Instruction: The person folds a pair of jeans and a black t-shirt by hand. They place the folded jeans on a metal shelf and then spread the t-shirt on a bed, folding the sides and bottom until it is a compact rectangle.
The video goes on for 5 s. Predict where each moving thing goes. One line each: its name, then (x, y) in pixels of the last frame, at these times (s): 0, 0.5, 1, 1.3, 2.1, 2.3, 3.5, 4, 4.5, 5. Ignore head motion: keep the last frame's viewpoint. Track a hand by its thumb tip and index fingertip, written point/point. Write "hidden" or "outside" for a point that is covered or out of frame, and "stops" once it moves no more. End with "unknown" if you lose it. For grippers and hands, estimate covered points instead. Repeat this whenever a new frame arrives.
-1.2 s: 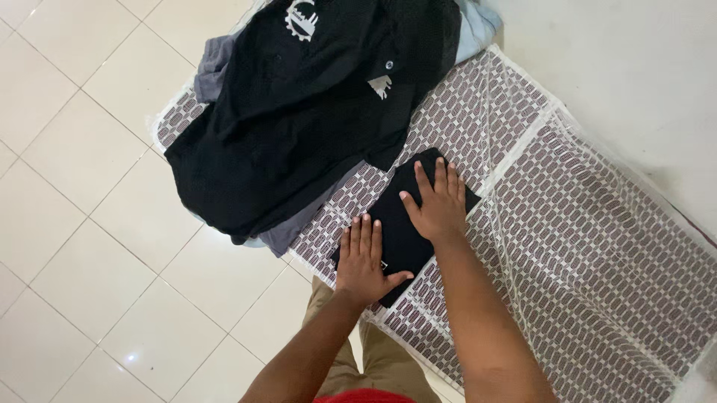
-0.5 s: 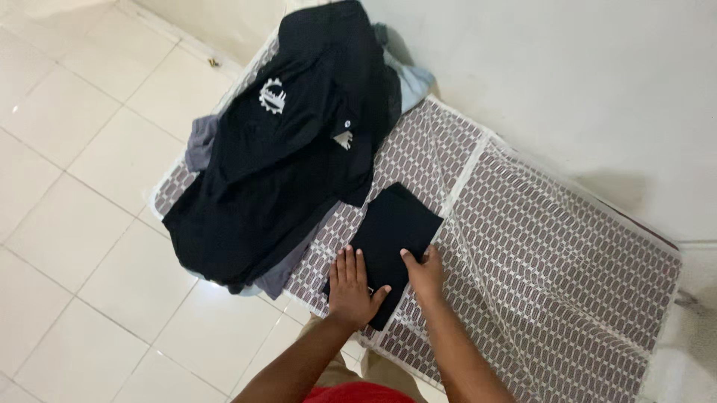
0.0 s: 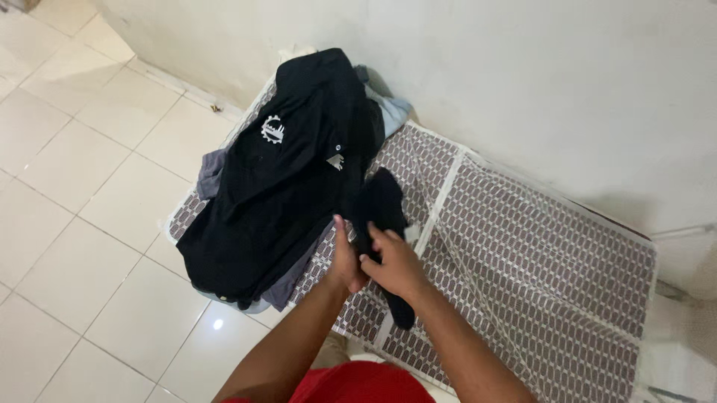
folded black t-shirt: (383, 237) (396, 244) (451, 282) (480, 326) (535, 394) outside (536, 312) (551, 304) stops
left hand: (335, 219)/(377, 229) (318, 226)/(386, 212) (339, 239)/(401, 240) (436, 291)/(425, 282) (494, 356)/(484, 341) (482, 375)/(474, 360) (499, 283)/(487, 272) (519, 268)/(504, 259) (516, 270)/(502, 262) (545, 310)/(530, 275)
right hand: (367, 258)/(373, 229) (452, 253)/(459, 247) (501, 311)/(496, 293) (541, 350)/(541, 331) outside outside (581, 334)/(583, 330) (590, 326)/(611, 313) (597, 328)/(607, 331) (559, 316)/(574, 300)

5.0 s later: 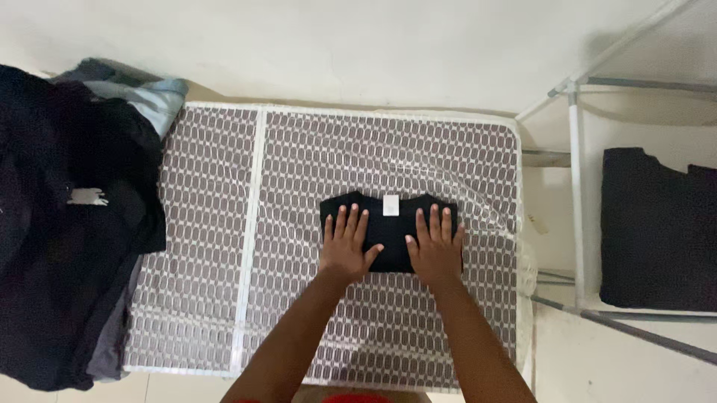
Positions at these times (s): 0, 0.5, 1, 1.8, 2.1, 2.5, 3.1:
folded black t-shirt: (390, 235) (393, 233) (398, 234) (409, 241) (435, 278) (460, 339) outside
left hand: (381, 244)/(362, 210) (356, 237)/(312, 217) (350, 231)/(328, 220) (366, 233)/(346, 231) (386, 266)/(379, 252) (388, 324)/(381, 293) outside
right hand: (409, 237)/(422, 211) (436, 230)/(462, 225) (445, 227)/(460, 223) (455, 248)/(457, 227) (492, 292)/(494, 253) (546, 351)/(544, 316) outside

